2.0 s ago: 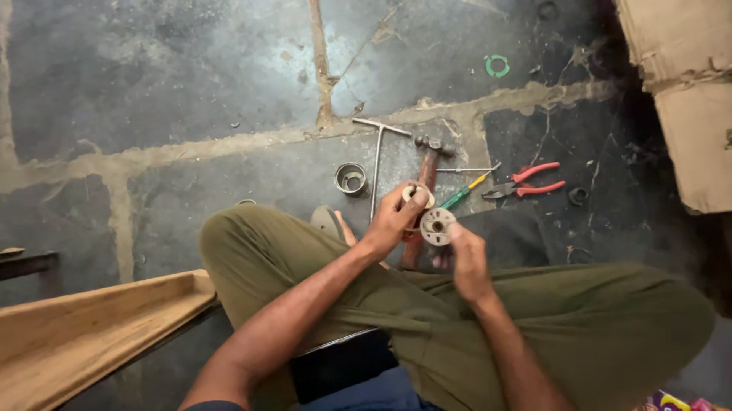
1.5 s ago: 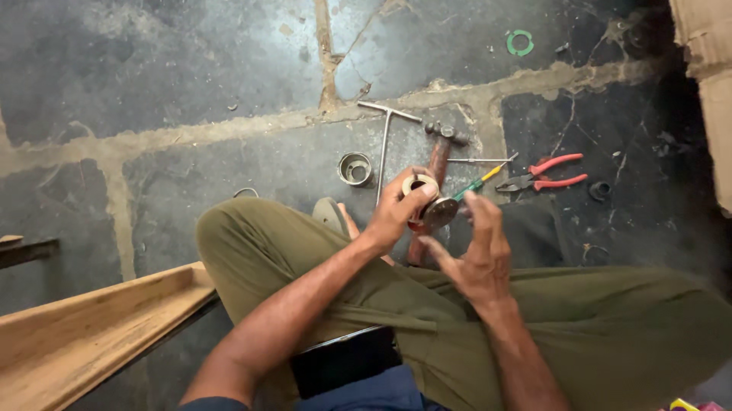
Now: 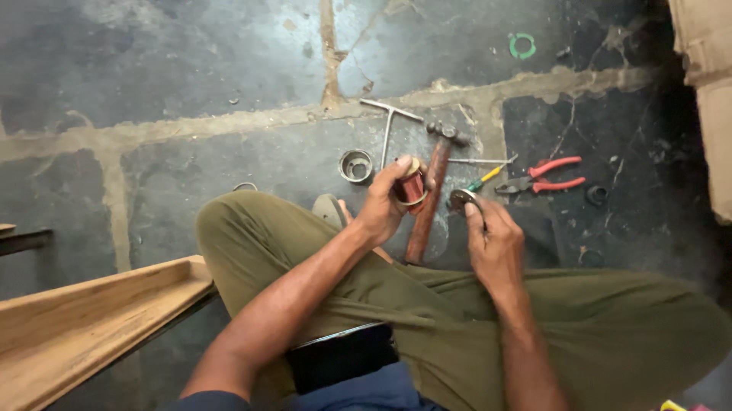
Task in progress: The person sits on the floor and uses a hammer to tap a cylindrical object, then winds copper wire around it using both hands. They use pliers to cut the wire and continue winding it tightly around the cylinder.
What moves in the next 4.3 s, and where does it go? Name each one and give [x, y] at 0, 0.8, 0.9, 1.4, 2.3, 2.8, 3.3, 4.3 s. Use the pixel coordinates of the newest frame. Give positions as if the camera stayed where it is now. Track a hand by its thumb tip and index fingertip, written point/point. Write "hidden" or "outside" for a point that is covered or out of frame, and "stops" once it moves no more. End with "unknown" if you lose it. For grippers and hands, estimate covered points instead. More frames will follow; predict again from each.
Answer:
copper wire coil on bobbin: [411, 186] [340, 141] [342, 144] [351, 144] [434, 187] [403, 164] [403, 163] [408, 172]
left hand: [403, 163]/[422, 172] [314, 118]/[337, 128] [317, 118]/[340, 128] [328, 114]/[353, 127] [443, 194]/[445, 175] [398, 151]/[422, 148] [424, 177]/[414, 149] [380, 153]/[435, 165]
right hand: [473, 208]/[473, 206] outside outside [379, 139]/[390, 72] [473, 192]/[447, 181] [429, 225]/[421, 214] [458, 203]/[455, 186] [435, 211]/[438, 191]

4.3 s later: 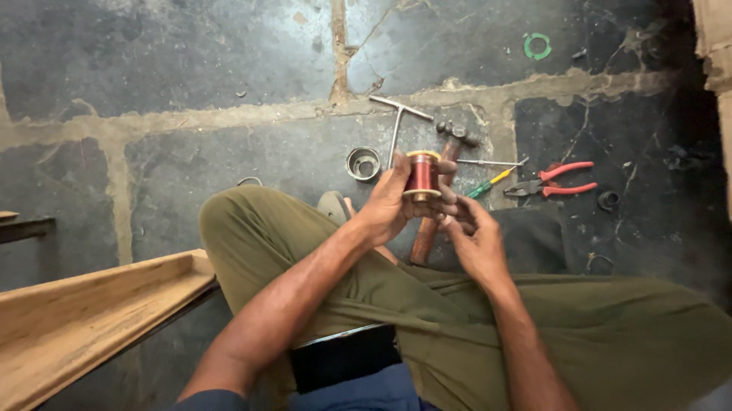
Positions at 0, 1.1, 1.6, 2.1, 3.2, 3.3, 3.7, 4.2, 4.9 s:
copper wire coil on bobbin: [422, 176] [446, 211] [443, 225] [447, 227] [471, 206] [469, 201] [456, 190] [457, 190] [451, 189]
left hand: [395, 155]/[450, 169] [451, 186]/[449, 204] [459, 203]/[440, 228] [459, 199]/[449, 193] [456, 205]/[448, 176] [458, 205]/[457, 183] [442, 180]/[460, 181] [447, 179]/[463, 180] [440, 181]/[452, 174]
right hand: [447, 216]/[452, 196] [457, 213]/[460, 194] [453, 228]/[455, 219] [448, 242]/[453, 203] [467, 219]/[476, 206] [467, 216]/[467, 202] [481, 209]/[466, 192] [469, 203]/[465, 188] [463, 207]/[467, 197]

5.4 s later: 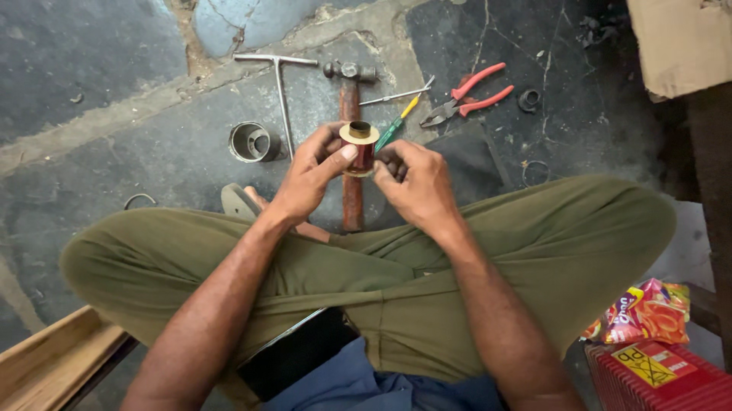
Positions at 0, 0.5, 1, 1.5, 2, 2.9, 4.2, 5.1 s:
copper wire coil on bobbin: [358, 150] [347, 157] [339, 146] [345, 148] [347, 159] [335, 159] [356, 172] [362, 178]
yellowish strip of insulating tape: hidden hidden hidden hidden [364, 173] [373, 165] [421, 171] [519, 113]
left hand: [349, 150]/[356, 128] [352, 153]/[359, 145] [339, 139]/[348, 129] [359, 163]/[350, 129] [347, 154]/[356, 131] [331, 142]/[354, 118] [357, 155]/[366, 139] [361, 170]/[364, 142]
right hand: [377, 166]/[384, 158] [368, 175]/[371, 172] [376, 153]/[368, 149] [364, 169]/[368, 160] [370, 171]/[369, 174] [399, 157]/[394, 163] [462, 169]/[452, 181] [494, 132]/[489, 124]

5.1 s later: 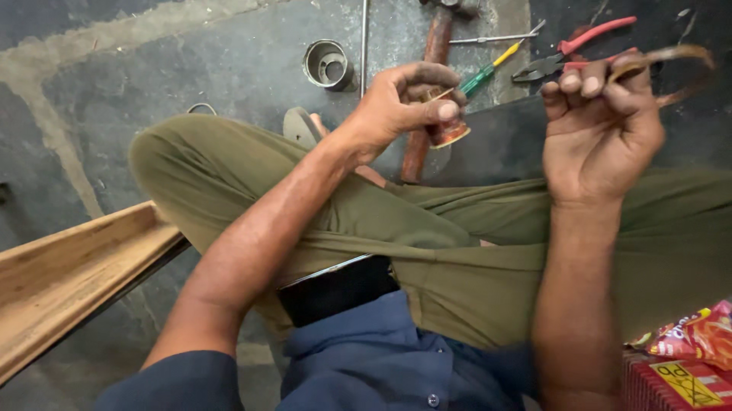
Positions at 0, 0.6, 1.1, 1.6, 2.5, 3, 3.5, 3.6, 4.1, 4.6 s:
copper wire coil on bobbin: [445, 120] [412, 97] [414, 95] [417, 107] [417, 104] [406, 92] [412, 95] [415, 98] [406, 88] [417, 59]
green and yellow screwdriver: [491, 70] [491, 70] [491, 70] [491, 70] [491, 70] [491, 70] [491, 70] [466, 87] [512, 69] [496, 78]
yellowish strip of insulating tape: [663, 69] [478, 87] hidden hidden hidden hidden hidden hidden hidden hidden
thin metal rod: [492, 39] [492, 39] [492, 39] [492, 39] [492, 39] [492, 39] [492, 39] [486, 38] [482, 58] [484, 36]
left hand: [449, 109]/[454, 80] [436, 71]/[438, 71] [442, 76]/[439, 68] [448, 90]/[444, 87] [443, 80]/[442, 71] [405, 42]/[428, 41] [432, 72]/[424, 56] [434, 69]/[429, 63] [404, 47]/[421, 48] [416, 48]/[426, 27]
right hand: [620, 89]/[618, 78] [486, 93]/[483, 78] [436, 112]/[445, 82] [445, 119]/[445, 99] [442, 114]/[447, 113] [485, 91]/[475, 97] [491, 80]/[499, 43] [485, 84]/[485, 41] [470, 107]/[506, 75] [492, 83]/[515, 55]

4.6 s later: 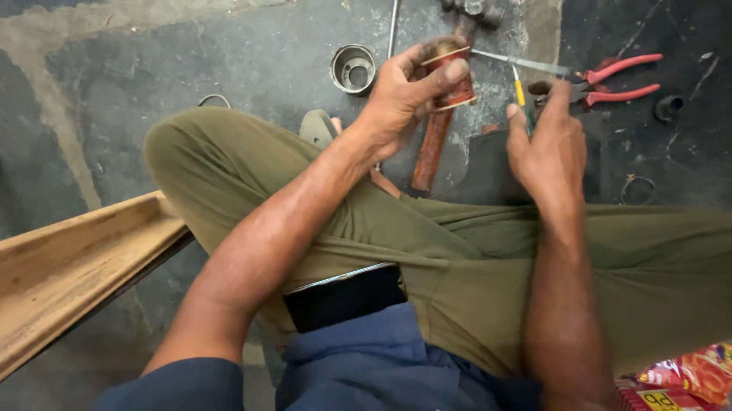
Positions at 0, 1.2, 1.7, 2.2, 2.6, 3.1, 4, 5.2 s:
copper wire coil on bobbin: [450, 79] [442, 100] [422, 80] [434, 77] [428, 79] [442, 90] [469, 105] [478, 114]
green and yellow screwdriver: [523, 104] [515, 127] [486, 130] [508, 133] [542, 120] [481, 149] [526, 140] [526, 154]
thin metal rod: [515, 62] [498, 33] stops
left hand: [453, 70]/[461, 48] [428, 50]/[454, 76] [384, 31]/[438, 64] [424, 45]/[438, 46] [398, 41]/[450, 63] [417, 47]/[472, 75] [471, 122]/[487, 68] [485, 136]/[472, 81]
right hand: [519, 109]/[544, 84] [500, 143]/[511, 106] [482, 147]/[490, 115] [497, 145]/[507, 122] [534, 129]/[531, 122] [455, 149]/[476, 121] [498, 131]/[504, 133] [502, 139]/[516, 142]

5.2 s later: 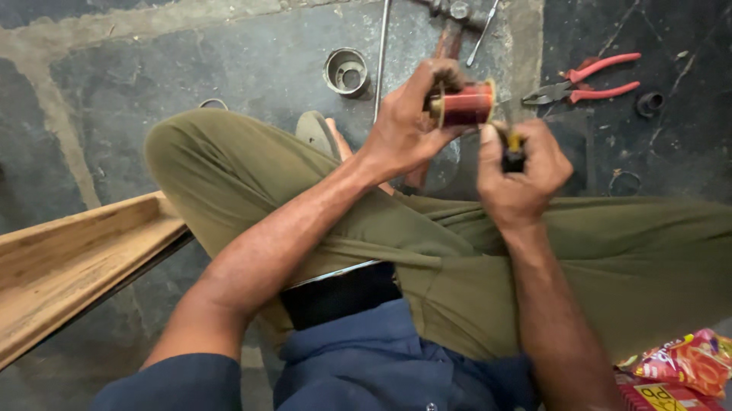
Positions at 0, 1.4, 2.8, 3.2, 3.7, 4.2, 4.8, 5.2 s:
copper wire coil on bobbin: [464, 105] [450, 96] [438, 148] [433, 179] [439, 156] [441, 159] [455, 189] [470, 181]
green and yellow screwdriver: [514, 146] [469, 148] [469, 148] [469, 148] [469, 148] [469, 148] [469, 148] hidden
left hand: [472, 127]/[458, 73] [431, 121]/[459, 74] [432, 156]/[451, 131] [432, 174]/[437, 148] [440, 170]/[436, 135] [443, 175]/[447, 144] [460, 201]/[451, 172] [470, 188]/[463, 163]
right hand: [489, 129]/[502, 131] [498, 107]/[509, 92] [460, 169]/[460, 150] [434, 224]/[450, 202] [356, 369]/[328, 318] [354, 363]/[330, 319] outside/[308, 371] [392, 398]/[400, 341]

